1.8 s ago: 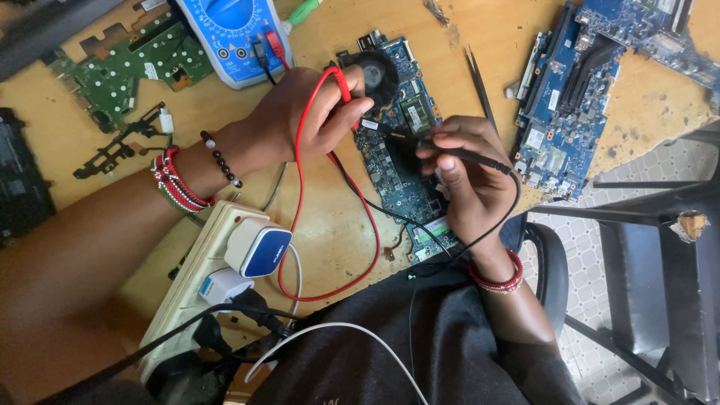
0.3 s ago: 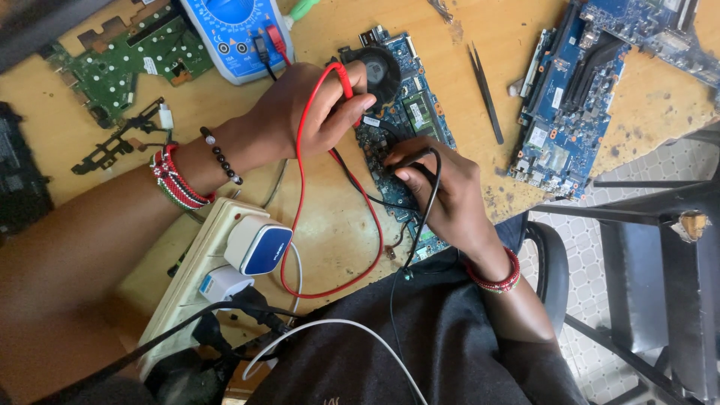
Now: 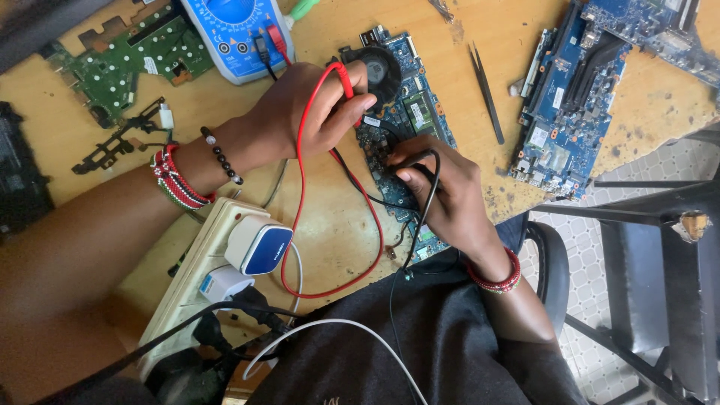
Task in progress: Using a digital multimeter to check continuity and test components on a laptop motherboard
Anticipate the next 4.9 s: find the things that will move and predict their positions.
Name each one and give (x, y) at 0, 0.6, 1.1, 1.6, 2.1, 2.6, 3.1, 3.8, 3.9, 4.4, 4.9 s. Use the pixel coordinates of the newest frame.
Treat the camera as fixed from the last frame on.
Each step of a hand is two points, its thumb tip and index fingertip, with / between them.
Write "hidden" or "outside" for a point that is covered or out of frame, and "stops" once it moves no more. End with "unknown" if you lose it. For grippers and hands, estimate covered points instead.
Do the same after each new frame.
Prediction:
black multimeter probe: (405, 162) (414, 157) (414, 156) (425, 154) (422, 161) (422, 161) (420, 168) (421, 183) (421, 183) (433, 174) (448, 169)
right hand: (402, 173)/(395, 169) (409, 166)/(401, 164) (408, 164)/(400, 162) (407, 158)/(407, 154) (400, 164)/(403, 161) (403, 164)/(404, 162) (397, 169)/(402, 169) (395, 180)/(403, 179) (394, 180)/(404, 179) (407, 169)/(409, 173) (435, 164)/(439, 162)

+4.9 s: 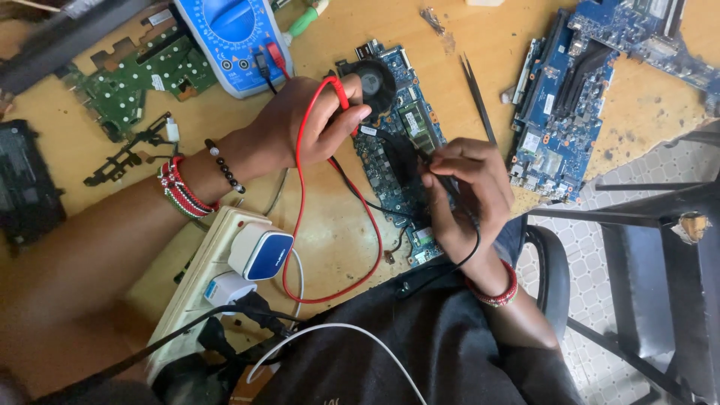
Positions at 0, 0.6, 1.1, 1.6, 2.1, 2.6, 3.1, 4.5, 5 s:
black multimeter probe: (441, 175) (453, 196) (446, 191) (459, 193) (448, 204) (446, 202) (449, 197) (456, 202) (444, 224)
right hand: (429, 171)/(433, 169) (430, 194)/(436, 191) (427, 188)/(427, 181) (445, 189)/(432, 179) (432, 198)/(423, 185) (430, 193)/(421, 183) (433, 195)/(423, 183) (438, 195)/(430, 183) (428, 214)/(420, 203)

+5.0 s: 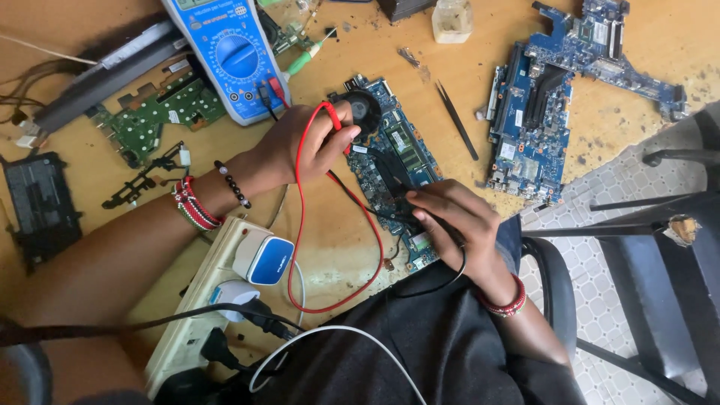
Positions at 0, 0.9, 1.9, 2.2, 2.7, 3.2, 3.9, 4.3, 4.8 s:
black multimeter probe: (432, 216) (469, 185) (452, 198) (448, 210) stops
right hand: (416, 208)/(409, 199) (459, 184)/(451, 175) (435, 201)/(430, 195) (430, 211)/(430, 215) (427, 215)/(429, 218) stops

